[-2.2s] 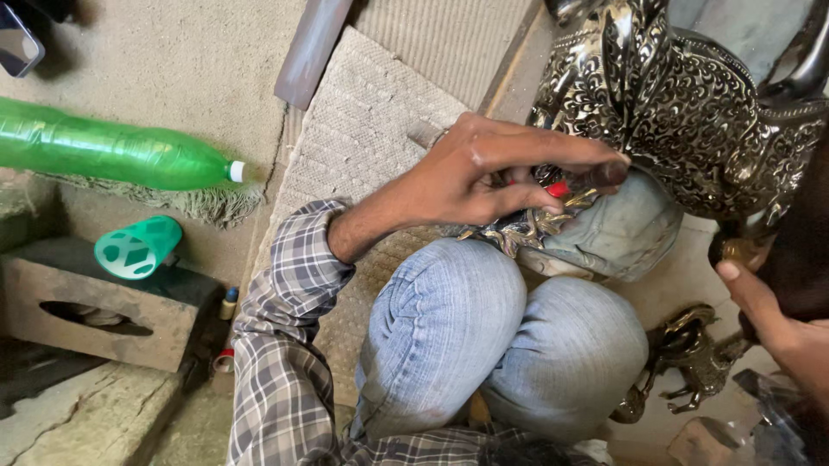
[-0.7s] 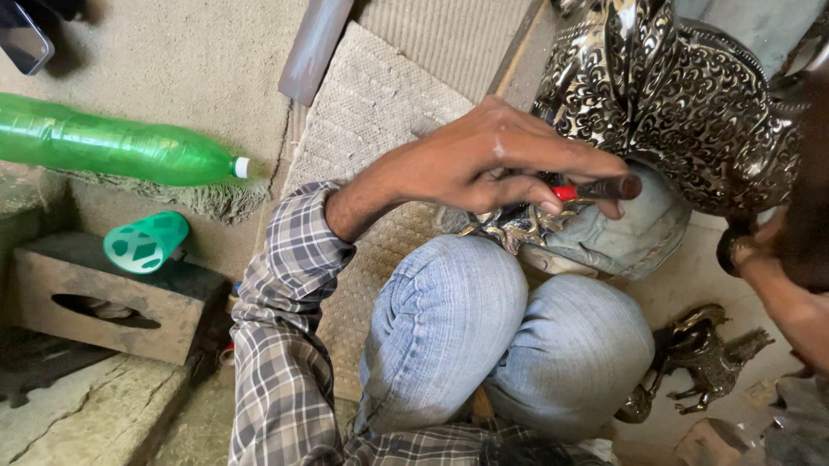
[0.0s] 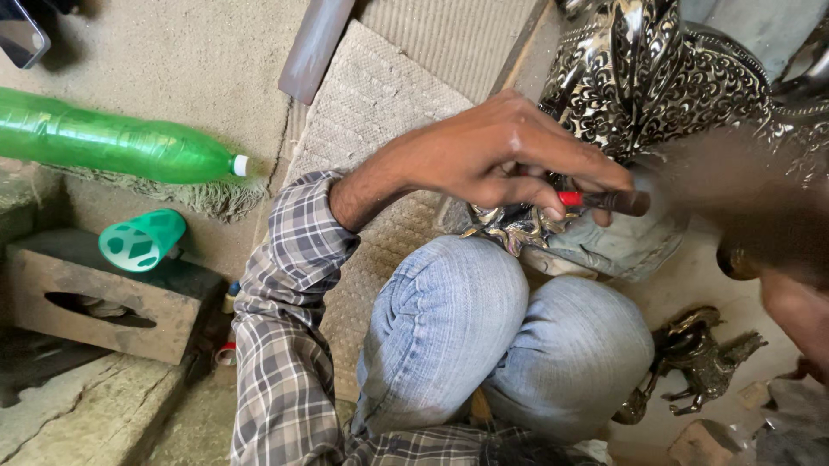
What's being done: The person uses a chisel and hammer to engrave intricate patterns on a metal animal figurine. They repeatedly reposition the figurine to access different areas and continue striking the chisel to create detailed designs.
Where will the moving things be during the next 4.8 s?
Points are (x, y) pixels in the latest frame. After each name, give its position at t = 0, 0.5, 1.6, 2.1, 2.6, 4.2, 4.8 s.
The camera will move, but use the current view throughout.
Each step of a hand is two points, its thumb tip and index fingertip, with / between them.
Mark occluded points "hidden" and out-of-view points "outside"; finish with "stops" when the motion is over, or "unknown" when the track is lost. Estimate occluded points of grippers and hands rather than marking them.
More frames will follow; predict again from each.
large engraved metal animal figurine: (676, 97) (676, 97) (676, 97) (652, 97) (710, 216) (674, 370) (645, 333)
chisel with red band: (601, 201) (601, 200) (340, 112) (461, 23) (436, 227) (393, 445) (415, 240)
dark wooden hammer stick: (758, 205) (746, 201) (569, 294) stops
left hand: (560, 213)/(614, 179) (560, 215)/(620, 182) (365, 117)/(365, 97) (537, 54)/(464, 69) (456, 251)/(422, 268) outside/(480, 408) (392, 284)/(419, 247)
right hand: (759, 243)/(764, 242) (761, 253)/(771, 251) (570, 258)/(607, 243) outside/(812, 68) unknown

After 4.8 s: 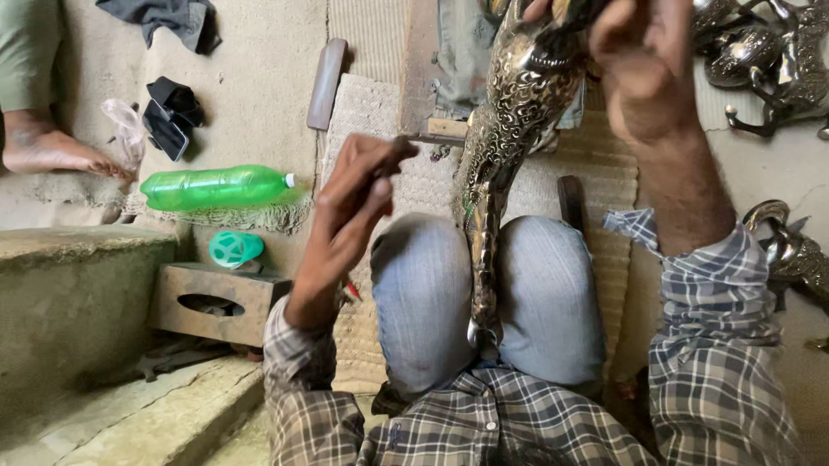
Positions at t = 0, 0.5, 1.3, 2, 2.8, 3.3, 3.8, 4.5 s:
chisel with red band: (392, 151) (472, 121) (515, 165) (527, 164) (525, 169) (524, 171) (529, 183) (517, 139)
dark wooden hammer stick: (571, 205) (571, 205) (731, 190) (671, 137) (625, 170) (725, 163) (759, 173) (681, 166)
left hand: (386, 191)/(400, 161) (488, 158)/(486, 105) (508, 185)/(523, 153) (512, 178)/(532, 146) (503, 179)/(523, 159) (505, 175)/(520, 159) (506, 180)/(523, 169) (508, 166)/(521, 127)
right hand: (601, 35)/(590, 42) (551, 204)/(564, 202) (664, 258)/(707, 202) (684, 225)/(709, 182) (709, 216)/(701, 182) (709, 207)/(699, 177) (714, 221)/(709, 168) (726, 206)/(743, 165)

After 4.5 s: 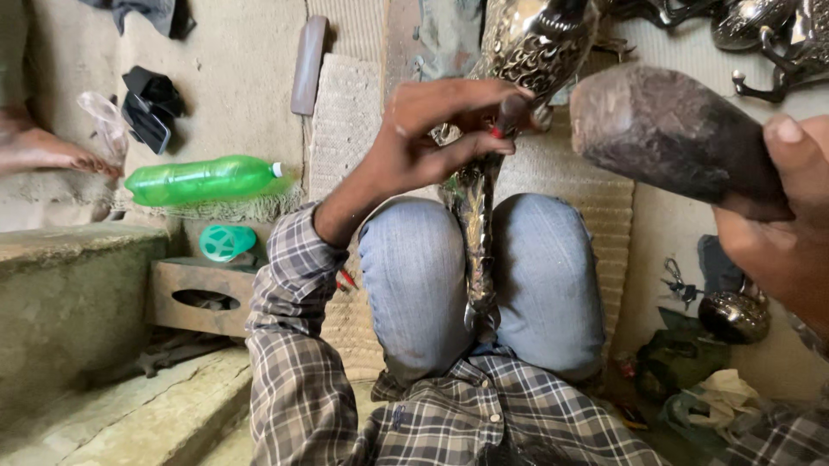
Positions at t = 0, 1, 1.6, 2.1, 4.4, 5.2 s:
chisel with red band: (505, 119) (546, 129) (526, 113) (427, 99) hidden hidden
dark wooden hammer stick: (680, 140) (773, 94) (678, 102) (575, 166) stops
left hand: (498, 148)/(508, 106) (523, 149)/(552, 110) (514, 134)/(539, 98) (439, 115)/(449, 78) (434, 230)/(433, 220) (440, 248)/(437, 233)
right hand: (729, 180)/(746, 138) (777, 163)/(757, 136) (750, 171)/(748, 127) (585, 172)/(603, 144) unknown

